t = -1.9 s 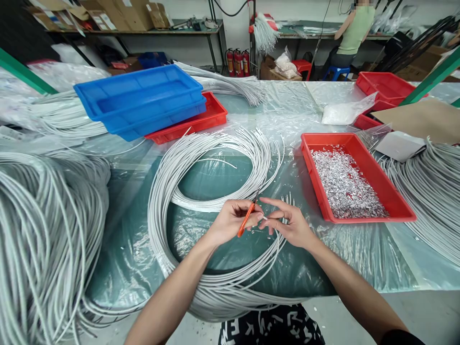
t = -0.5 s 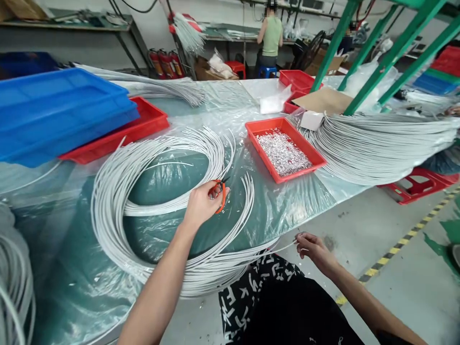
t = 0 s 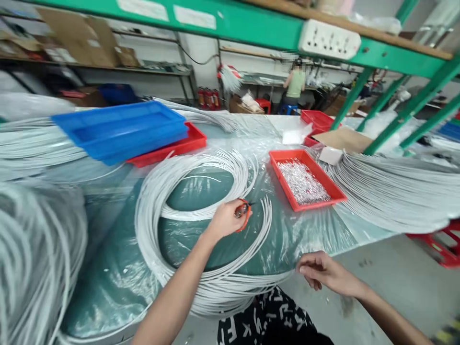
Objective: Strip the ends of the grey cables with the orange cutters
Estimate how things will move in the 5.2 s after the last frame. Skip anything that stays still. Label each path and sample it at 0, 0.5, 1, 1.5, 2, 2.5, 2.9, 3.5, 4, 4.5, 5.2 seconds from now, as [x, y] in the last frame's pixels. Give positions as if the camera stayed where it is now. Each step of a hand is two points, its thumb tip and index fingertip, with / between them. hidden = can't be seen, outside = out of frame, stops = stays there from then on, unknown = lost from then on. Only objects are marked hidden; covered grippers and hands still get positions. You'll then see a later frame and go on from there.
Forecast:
grey cable: hidden hidden hidden [270, 211] [266, 206] [264, 211] [266, 213] [267, 213] [268, 212] [267, 214] [264, 218]
left hand: [250, 212]/[245, 214] [246, 216]/[247, 213] [244, 214]/[244, 214] [242, 211]/[242, 212] [239, 206]/[236, 209] [247, 207]/[239, 214] [250, 211]/[243, 219] [251, 214]/[244, 220] [253, 215]/[247, 222] [254, 213]/[250, 220] [252, 208]/[248, 210]
right hand: [300, 266]/[297, 274] [251, 209]/[257, 217] [274, 189]/[275, 203] [268, 204]/[272, 204] [262, 193]/[265, 197] [255, 196]/[252, 202] [257, 197]/[252, 205] [258, 198]/[253, 207] [258, 200]/[261, 208] [259, 201]/[256, 204] [253, 207]/[251, 212]

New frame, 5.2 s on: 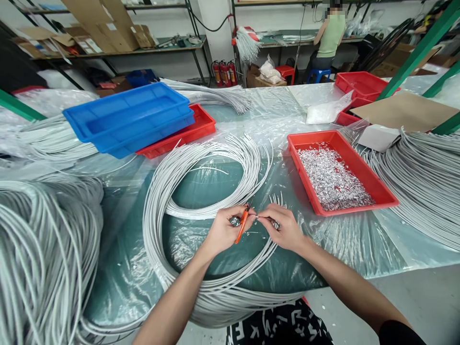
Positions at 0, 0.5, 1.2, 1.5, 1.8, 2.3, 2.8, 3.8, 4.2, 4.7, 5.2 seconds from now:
orange-handled cutters: [242, 222] [239, 220] [240, 219] [233, 214] [238, 215] [234, 208] [238, 213] [238, 209] [239, 209] [240, 211] [240, 217]
grey cable: [274, 233] [274, 233] [274, 232] [274, 231] [277, 224] [300, 232] [322, 316] hidden hidden hidden hidden
grey cable: hidden hidden hidden hidden hidden hidden hidden [287, 230] [291, 228] [292, 242] [276, 229]
left hand: [258, 219]/[254, 219] [258, 222]/[252, 229] [256, 213]/[253, 221] [248, 207]/[246, 214] [252, 209]/[249, 214] [246, 205]/[242, 208] [250, 211]/[247, 210] [248, 208]/[244, 211] [247, 208]/[244, 212] [248, 209]/[244, 214] [249, 213]/[237, 220]
right hand: [260, 217]/[257, 223] [259, 223]/[258, 230] [258, 217]/[259, 223] [260, 214]/[258, 222] [266, 204]/[264, 216] [304, 212]/[298, 218] [331, 298]/[329, 292] [298, 238]/[293, 230] [290, 221]/[289, 209] [284, 226]/[283, 220] [261, 202]/[260, 208]

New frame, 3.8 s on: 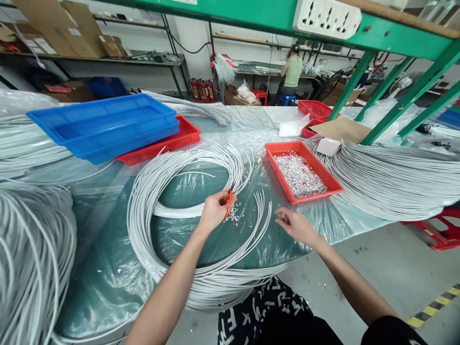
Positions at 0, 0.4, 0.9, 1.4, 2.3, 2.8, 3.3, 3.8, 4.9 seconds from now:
orange-handled cutters: [229, 201] [229, 201] [230, 203] [231, 206] [234, 210] stops
grey cable: [270, 216] [272, 216] [273, 222] [260, 211] stops
left hand: [237, 199]/[233, 203] [237, 199]/[233, 203] [237, 200]/[234, 205] [238, 203]/[228, 210] [242, 209]/[232, 216] stops
right hand: [278, 221]/[274, 216] [271, 211]/[270, 202] [266, 210]/[266, 208] [248, 191]/[247, 198] [250, 194]/[246, 202] [249, 195]/[245, 204] [249, 196]/[245, 205] [251, 193]/[248, 204] [249, 196]/[246, 207]

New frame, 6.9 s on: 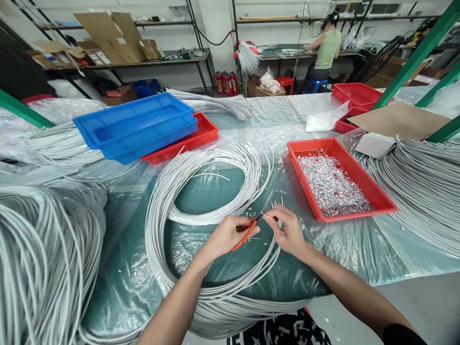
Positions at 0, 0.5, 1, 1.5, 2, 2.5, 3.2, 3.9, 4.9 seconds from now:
orange-handled cutters: [248, 229] [247, 227] [243, 228] [240, 229] [231, 220] [239, 222] [240, 222] [243, 222] [244, 221]
grey cable: [277, 234] [279, 234] [276, 241] [274, 242] [275, 239] [275, 234] [318, 270] hidden hidden
left hand: [260, 229]/[246, 239] [257, 230]/[245, 235] [258, 226]/[251, 232] [258, 227]/[254, 231] [248, 213]/[241, 225] [251, 215]/[247, 222] [252, 220]/[248, 222] [252, 220]/[249, 224] [249, 219]/[242, 228]
right hand: [266, 216]/[264, 224] [266, 215]/[269, 228] [257, 223]/[255, 235] [257, 229]/[254, 235] [258, 222]/[255, 231] [261, 217]/[256, 221] [325, 253]/[325, 248] [335, 304]/[331, 304] [289, 229]/[289, 216]

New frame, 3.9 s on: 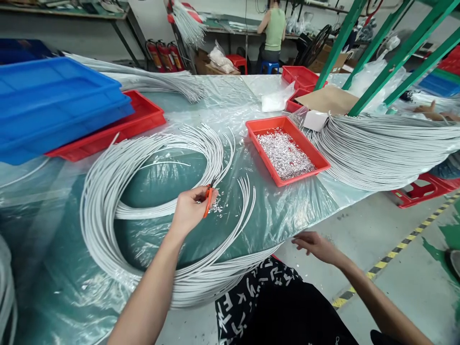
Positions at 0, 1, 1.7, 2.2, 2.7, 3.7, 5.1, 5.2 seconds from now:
grey cable: hidden [254, 198] [236, 193] [240, 195] stops
left hand: [218, 194]/[215, 199] [215, 194]/[209, 204] [215, 191]/[206, 201] [221, 197]/[211, 207] stops
right hand: [294, 241]/[292, 243] [255, 198]/[254, 187] [219, 178]/[220, 186] [225, 180]/[223, 190] [225, 183]/[222, 194] [224, 185]/[224, 196] stops

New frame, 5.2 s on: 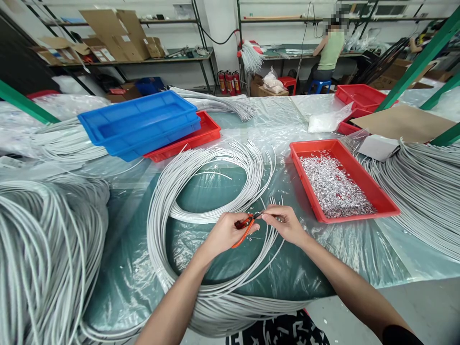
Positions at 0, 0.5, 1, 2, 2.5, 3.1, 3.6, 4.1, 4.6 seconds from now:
grey cable: [279, 230] [280, 229] [278, 233] [276, 232] [274, 241] [272, 241] [271, 241] [271, 239] [272, 236]
left hand: [258, 227]/[243, 233] [259, 230]/[238, 234] [260, 232]/[239, 236] [257, 228]/[245, 233] [258, 231]/[253, 231] [259, 230]/[252, 231] [256, 226]/[252, 229] [255, 222]/[252, 226] [258, 225]/[254, 223]
right hand: [262, 216]/[257, 223] [263, 215]/[261, 224] [263, 217]/[268, 226] [266, 216]/[264, 226] [257, 228]/[262, 235] [256, 231]/[261, 235] [254, 229]/[261, 234] [255, 226]/[261, 232] [257, 221]/[260, 230]

